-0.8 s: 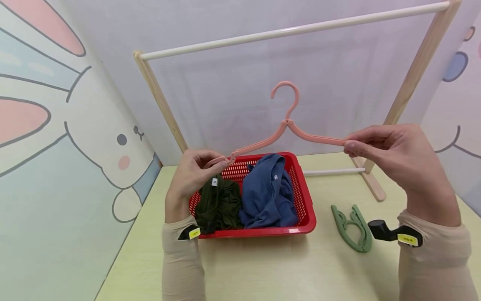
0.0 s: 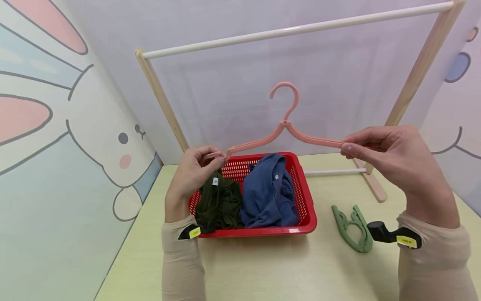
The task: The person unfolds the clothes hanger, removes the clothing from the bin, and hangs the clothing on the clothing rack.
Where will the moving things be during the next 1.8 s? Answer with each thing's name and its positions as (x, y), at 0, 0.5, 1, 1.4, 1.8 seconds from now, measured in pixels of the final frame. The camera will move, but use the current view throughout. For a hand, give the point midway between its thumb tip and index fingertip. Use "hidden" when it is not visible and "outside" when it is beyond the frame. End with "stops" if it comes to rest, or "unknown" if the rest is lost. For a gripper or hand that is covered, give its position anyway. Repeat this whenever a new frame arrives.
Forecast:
pink folding hanger: (285, 124) (287, 125) (290, 127) (295, 131) (305, 137)
left hand: (225, 160) (226, 160) (229, 161) (233, 163) (240, 166)
right hand: (348, 149) (347, 150) (352, 142) (356, 131) (346, 138)

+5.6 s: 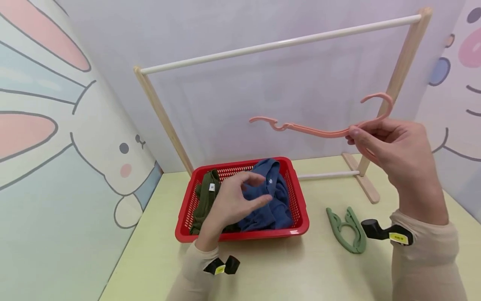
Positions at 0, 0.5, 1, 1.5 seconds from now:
pink folding hanger: (352, 130) (347, 130) (344, 131) (340, 132)
blue shirt: (271, 197) (271, 197) (265, 195) (261, 195)
left hand: (268, 191) (267, 217) (258, 210) (244, 182)
right hand: (355, 134) (349, 134) (345, 135) (342, 136)

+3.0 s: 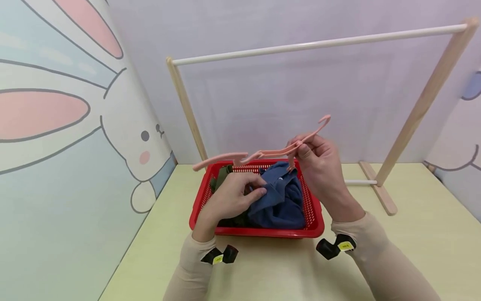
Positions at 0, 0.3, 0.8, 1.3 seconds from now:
pink folding hanger: (298, 145) (294, 150) (292, 149) (280, 130)
blue shirt: (277, 198) (276, 198) (270, 196) (271, 189)
left hand: (268, 193) (263, 189) (249, 172) (240, 164)
right hand: (297, 144) (292, 151) (290, 149) (281, 133)

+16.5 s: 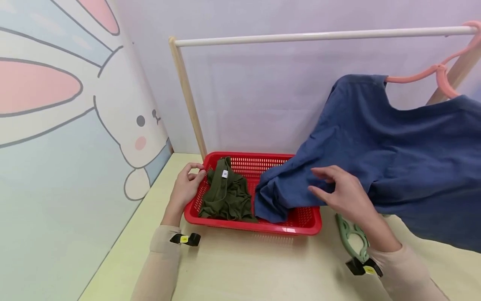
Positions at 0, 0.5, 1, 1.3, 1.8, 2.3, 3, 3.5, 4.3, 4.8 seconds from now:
blue shirt: (387, 157) (386, 157) (385, 156) (387, 156) (388, 150) (377, 152) stops
right hand: (314, 182) (312, 191) (319, 186) (339, 171) (365, 162) (372, 156) (378, 149) (374, 135) (357, 133) (333, 143)

